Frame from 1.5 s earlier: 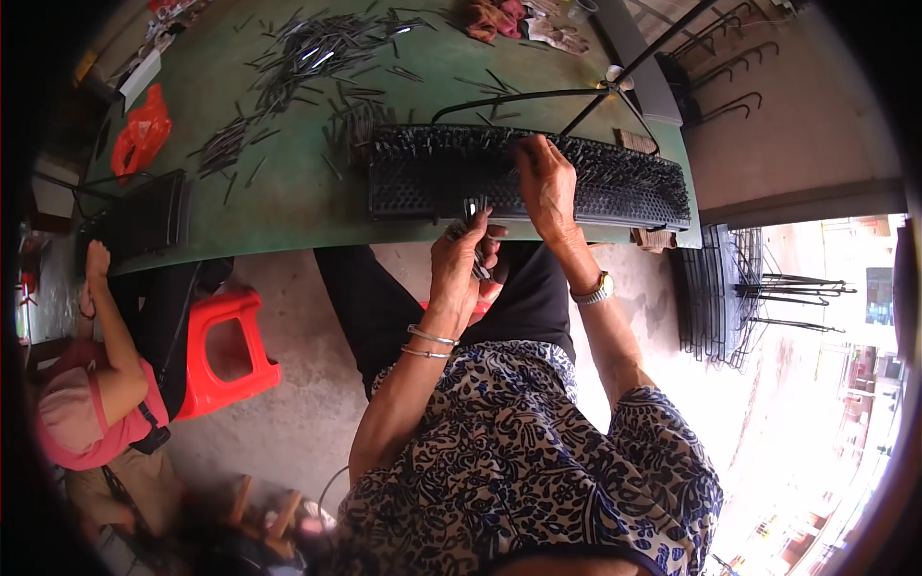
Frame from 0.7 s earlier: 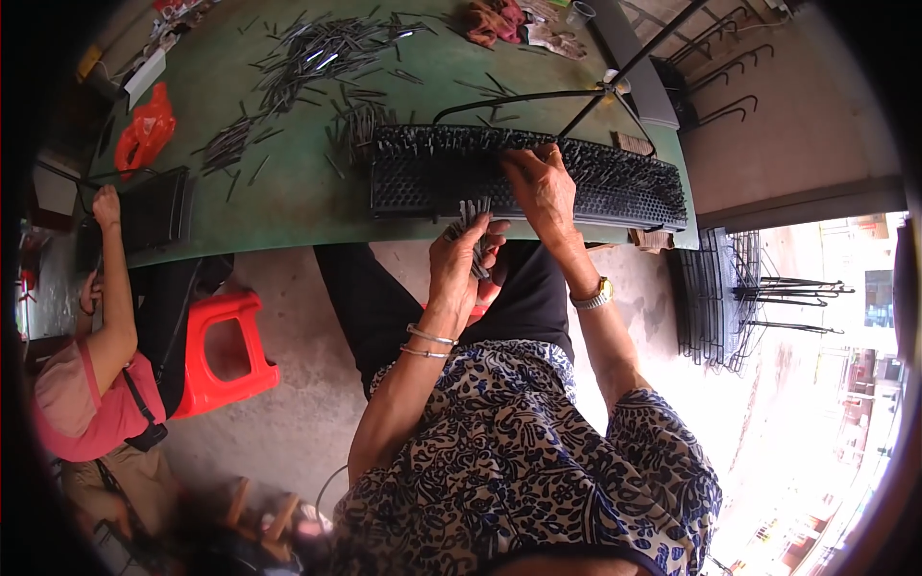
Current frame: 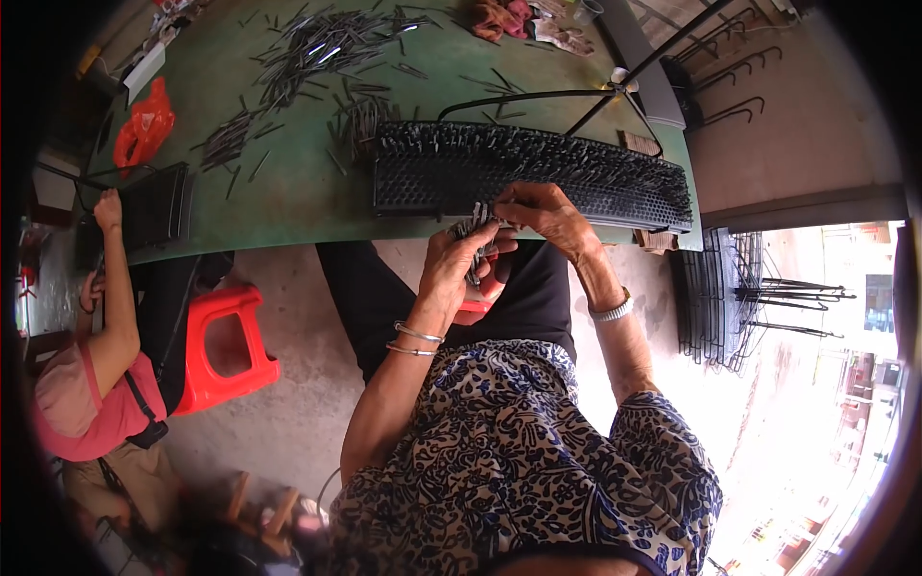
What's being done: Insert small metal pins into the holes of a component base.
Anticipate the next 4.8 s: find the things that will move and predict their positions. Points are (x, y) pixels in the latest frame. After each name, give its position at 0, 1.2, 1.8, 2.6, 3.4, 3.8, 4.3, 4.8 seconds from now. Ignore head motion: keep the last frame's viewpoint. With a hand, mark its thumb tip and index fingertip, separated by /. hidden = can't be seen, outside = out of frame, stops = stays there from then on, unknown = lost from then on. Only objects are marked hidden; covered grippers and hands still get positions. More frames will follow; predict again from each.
left hand: (495, 222)/(499, 221) (471, 203)/(485, 201) (474, 209)/(487, 211) (478, 210)/(487, 214) (494, 216)/(501, 221) (488, 217)/(496, 221) (492, 217)/(498, 223) (485, 223)/(494, 230)
right hand: (500, 212)/(498, 213) (521, 147)/(523, 146) (520, 149)/(522, 147) (503, 154)/(504, 143) (538, 152)/(541, 148) (527, 156)/(528, 150) (507, 190)/(507, 178) (500, 215)/(496, 212)

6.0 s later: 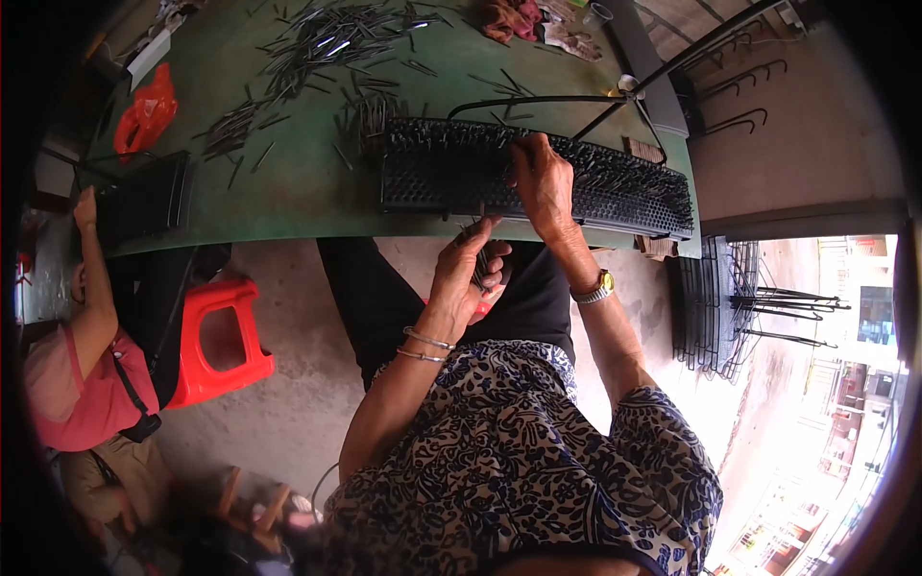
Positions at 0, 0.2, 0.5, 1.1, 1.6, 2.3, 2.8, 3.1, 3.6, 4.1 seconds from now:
bundle of small metal pins: (477, 248) (475, 248) (472, 246) (470, 246) (466, 240) (468, 236) (460, 230) (461, 231) (451, 233) (460, 232)
left hand: (483, 218)/(498, 221) (484, 220)/(499, 221) (486, 221)/(497, 225) (483, 220)/(494, 224) (480, 220)/(491, 223) (480, 218)/(491, 218) (470, 217)/(481, 220) (474, 218)/(483, 222) (476, 216)/(481, 223) (469, 212)/(480, 213)
right hand: (517, 147)/(523, 144) (517, 148)/(521, 146) (504, 156)/(505, 147) (520, 156)/(524, 154) (497, 151)/(501, 137) (512, 143)/(515, 138) (501, 160)/(501, 150) (492, 175)/(494, 160) (487, 210)/(483, 207) (502, 146)/(510, 144)

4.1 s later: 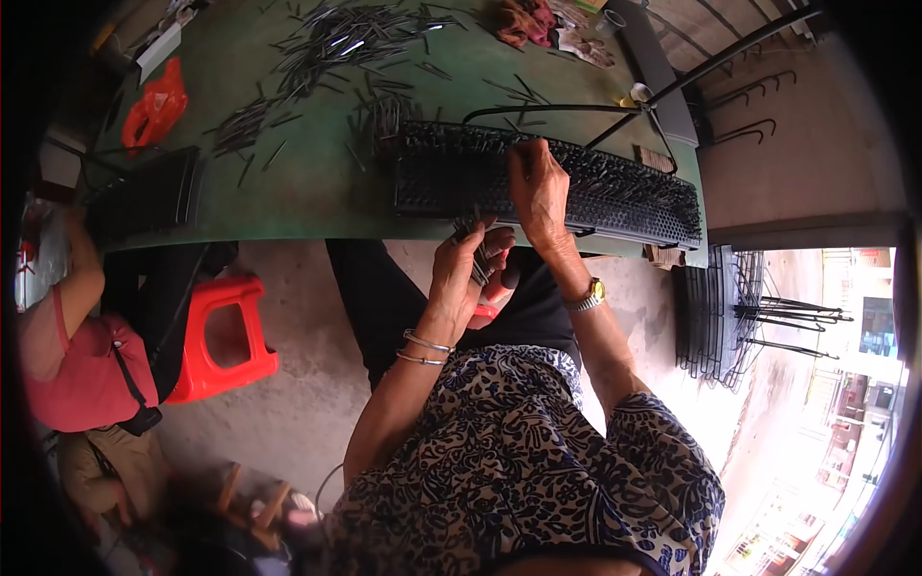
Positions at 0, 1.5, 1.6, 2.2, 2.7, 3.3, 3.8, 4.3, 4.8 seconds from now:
right hand: (514, 152)/(523, 150) (486, 207)/(481, 201) (487, 210)/(484, 207) (517, 150)/(523, 153) (499, 148)/(505, 144) (490, 161)/(493, 150) (482, 208)/(477, 208) (483, 208)/(480, 202) (494, 173)/(494, 175)

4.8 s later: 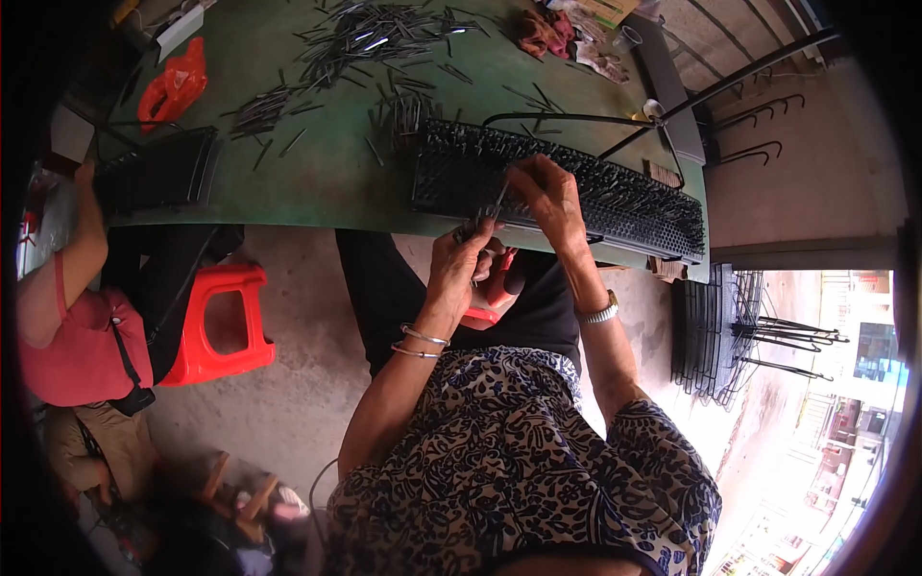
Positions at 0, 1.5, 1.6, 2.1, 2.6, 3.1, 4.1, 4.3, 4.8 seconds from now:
bundle of small metal pins: (473, 232) (477, 239) (477, 239) (472, 240) (472, 237) (480, 237) (481, 249) (477, 247) (420, 220)
left hand: (491, 220)/(498, 230) (482, 216)/(492, 217) (481, 216)/(491, 217) (481, 218)/(496, 220) (486, 218)/(498, 223) (501, 225)/(517, 234) (496, 223)/(505, 225) (487, 219)/(500, 225) (437, 197)/(443, 217)
right hand: (511, 175)/(511, 178) (512, 149)/(519, 147) (510, 149)/(517, 147) (495, 156)/(501, 151) (492, 165)/(498, 150) (508, 213)/(501, 213) (517, 157)/(521, 153) (514, 157)/(518, 153) (508, 163)/(510, 157)

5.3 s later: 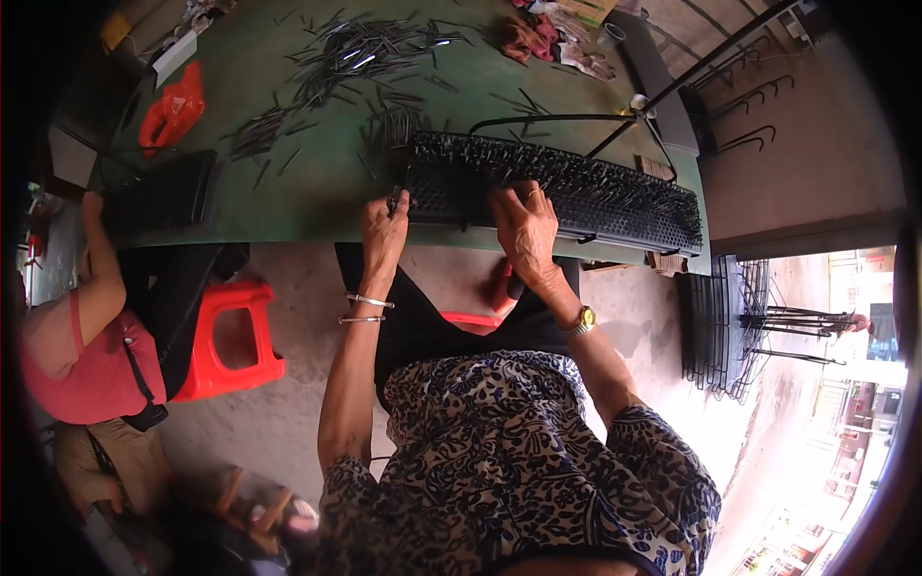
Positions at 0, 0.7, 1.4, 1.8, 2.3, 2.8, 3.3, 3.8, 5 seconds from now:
bundle of small metal pins: (393, 202) (436, 213) (452, 226) (447, 231) (444, 231) (453, 231) (444, 232) (452, 230) (453, 232)
left hand: (408, 188)/(393, 221) (451, 208)/(456, 210) (474, 218)/(481, 231) (468, 223)/(479, 230) (469, 221)/(478, 230) (472, 226)/(484, 226) stops
right hand: (498, 199)/(499, 190) (499, 203)/(499, 201) (504, 162)/(509, 161) (481, 165)/(482, 156) (480, 189)/(483, 182) (497, 157)/(502, 152) (486, 205)/(482, 198) (504, 162)/(509, 160) (498, 168)/(504, 165)

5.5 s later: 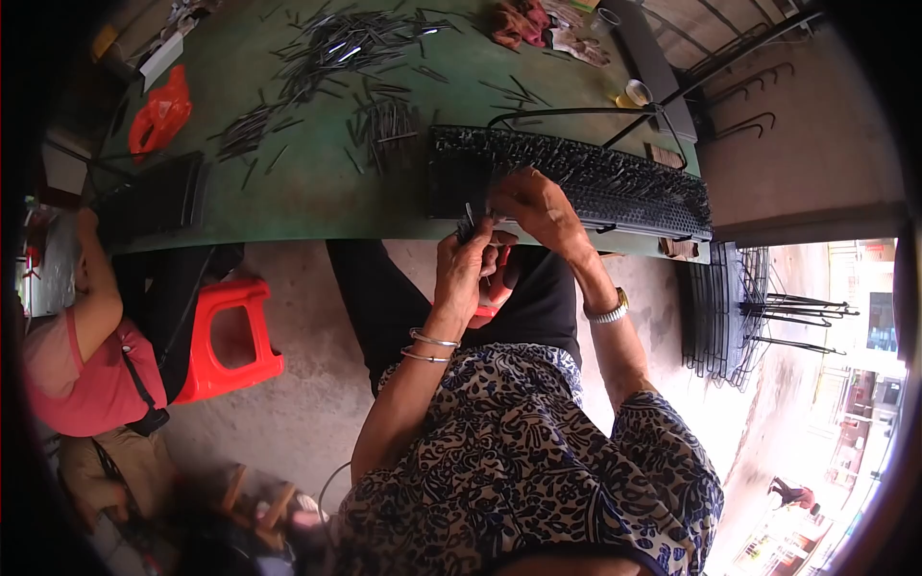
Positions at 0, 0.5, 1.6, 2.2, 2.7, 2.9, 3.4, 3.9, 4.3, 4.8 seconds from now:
right hand: (503, 196)/(503, 187) (527, 158)/(533, 153) (515, 178)/(518, 175) (483, 158)/(485, 150) (504, 146)/(509, 143) (489, 155)/(490, 147) (489, 206)/(488, 204) (499, 158)/(501, 147) (491, 213)/(490, 201) (513, 168)/(513, 169)

